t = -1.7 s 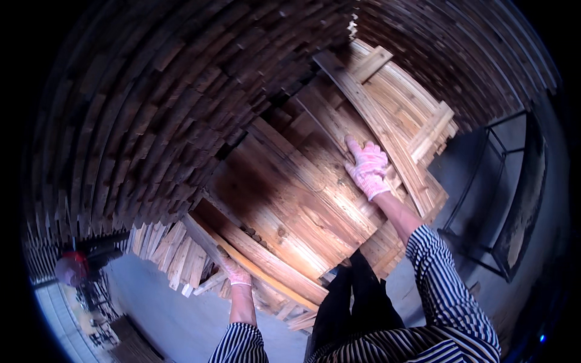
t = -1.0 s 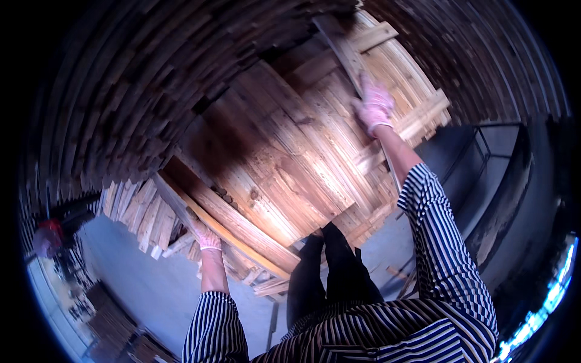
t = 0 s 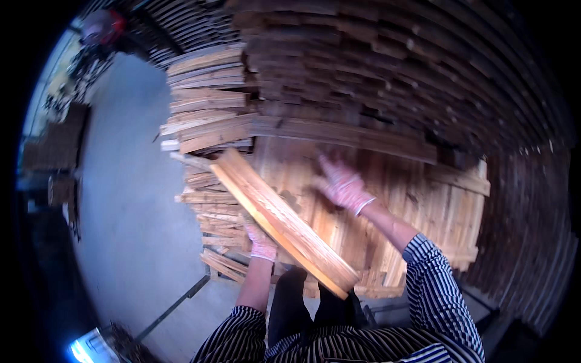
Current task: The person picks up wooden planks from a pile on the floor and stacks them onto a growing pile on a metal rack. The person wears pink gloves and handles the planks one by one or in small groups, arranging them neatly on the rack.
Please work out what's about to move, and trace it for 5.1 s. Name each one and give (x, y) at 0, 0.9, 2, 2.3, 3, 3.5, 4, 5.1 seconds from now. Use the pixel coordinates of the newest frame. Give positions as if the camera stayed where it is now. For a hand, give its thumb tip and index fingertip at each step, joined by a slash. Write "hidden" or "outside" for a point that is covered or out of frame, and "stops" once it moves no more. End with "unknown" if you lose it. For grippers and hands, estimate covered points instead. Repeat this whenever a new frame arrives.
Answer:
reddish wooden plank: (289, 218) (332, 205) (317, 244) stops
bunch of yellowish wooden planks: (272, 236) (277, 265) (300, 213) (282, 172) (287, 185) (299, 167) stops
tan wooden plank: hidden hidden (300, 217) (300, 189) (269, 198) (265, 205) (270, 220) (270, 220)
left hand: (241, 210)/(263, 195) (258, 245)/(253, 240) (277, 198)/(270, 184) (282, 157)/(260, 143) (270, 162)/(250, 149) (258, 199)/(241, 191) (267, 301)/(264, 304) (228, 340)/(228, 337)
right hand: (315, 183)/(321, 155) (336, 226)/(341, 190) (291, 233)/(320, 203) (297, 184)/(318, 162) (287, 183)/(295, 154) (296, 179)/(300, 151) (295, 180)/(305, 151) (298, 172)/(298, 150)

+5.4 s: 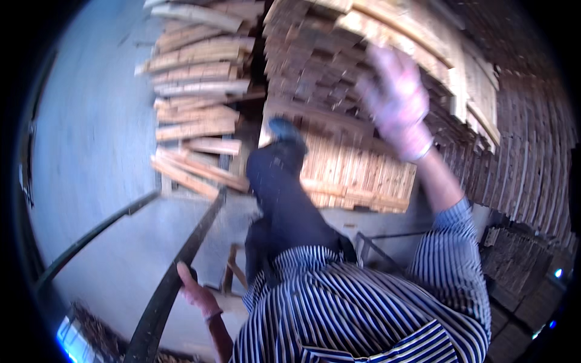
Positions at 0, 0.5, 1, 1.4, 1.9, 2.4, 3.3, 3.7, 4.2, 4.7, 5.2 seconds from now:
pair of narrow wooden planks: (195, 172) (195, 172) (195, 172) (195, 172) (194, 175) (192, 177) (221, 161) (249, 115) outside (391, 0) (391, 0)
bunch of pale wooden planks: (195, 130) (195, 130) (195, 130) (195, 130) (184, 133) (209, 144) (208, 125) (275, 71) (456, 155) (492, 141) (459, 64)
light brown wooden plank: (213, 145) (213, 145) (213, 145) (213, 145) (213, 145) hidden hidden hidden hidden hidden (492, 88)
left hand: (187, 267)/(183, 263) (186, 264)/(189, 263) (226, 249)/(222, 251) (225, 167)/(217, 176) (209, 167)/(195, 180) (199, 170)/(184, 183) (215, 150)/(222, 140) (273, 150)/(267, 122) outside (494, 119)/(475, 115) (465, 35)/(456, 48)
right hand: (364, 84)/(374, 48) (333, 224)/(335, 205) (331, 201)/(331, 184) (271, 153)/(268, 138) (219, 135)/(209, 120) (237, 154)/(231, 136) (249, 177)/(255, 144) (280, 171)/(302, 122) (416, 194)/(423, 163) (468, 149)/(465, 133) (474, 66)/(480, 67)

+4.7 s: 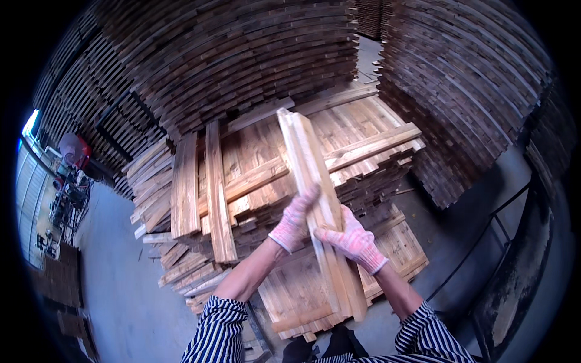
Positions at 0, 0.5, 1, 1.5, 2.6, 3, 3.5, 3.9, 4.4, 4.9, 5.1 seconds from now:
bunch of pale wooden planks: (320, 209) (278, 170) (277, 171) (289, 157) (350, 118) (322, 127) (288, 147) stops
light brown wooden plank: hidden (329, 136) (308, 142) (315, 118) (315, 118) hidden hidden hidden hidden hidden hidden
left hand: (313, 186)/(322, 189) (262, 147)/(280, 153) (258, 148)/(278, 155) (262, 132)/(278, 136) (341, 152)/(326, 135) (337, 153)/(326, 132) (254, 314)/(242, 308) (254, 353)/(253, 354) (255, 347)/(257, 347) (216, 287)/(228, 289) (214, 280)/(223, 281)
right hand: (316, 235)/(332, 210) (316, 133)/(328, 121) (299, 136)/(303, 127) (273, 155)/(288, 140) (341, 122)/(348, 113) (328, 122)/(334, 113) (251, 190)/(247, 166) (259, 186)/(247, 166) (261, 223)/(256, 206) (232, 284)/(230, 270) (229, 279)/(233, 267)

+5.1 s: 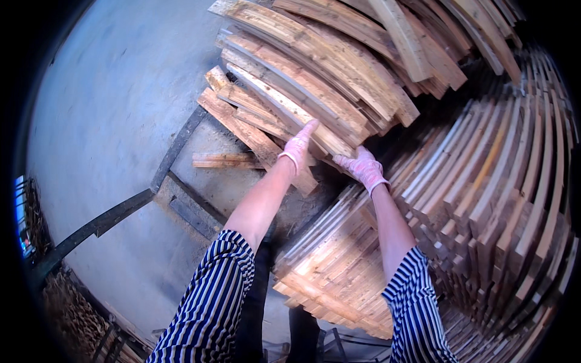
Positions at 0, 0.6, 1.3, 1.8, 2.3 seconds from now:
bundle of pale and reddish planks: (290, 111) (244, 146) (255, 206) (341, 281) outside
left hand: (315, 122)/(310, 129) (232, 168)/(253, 168) (262, 240)/(273, 232) (295, 291)/(309, 252) unknown
right hand: (336, 160)/(355, 150) (268, 149)/(300, 134) (276, 226)/(280, 215) (321, 334)/(346, 275) outside

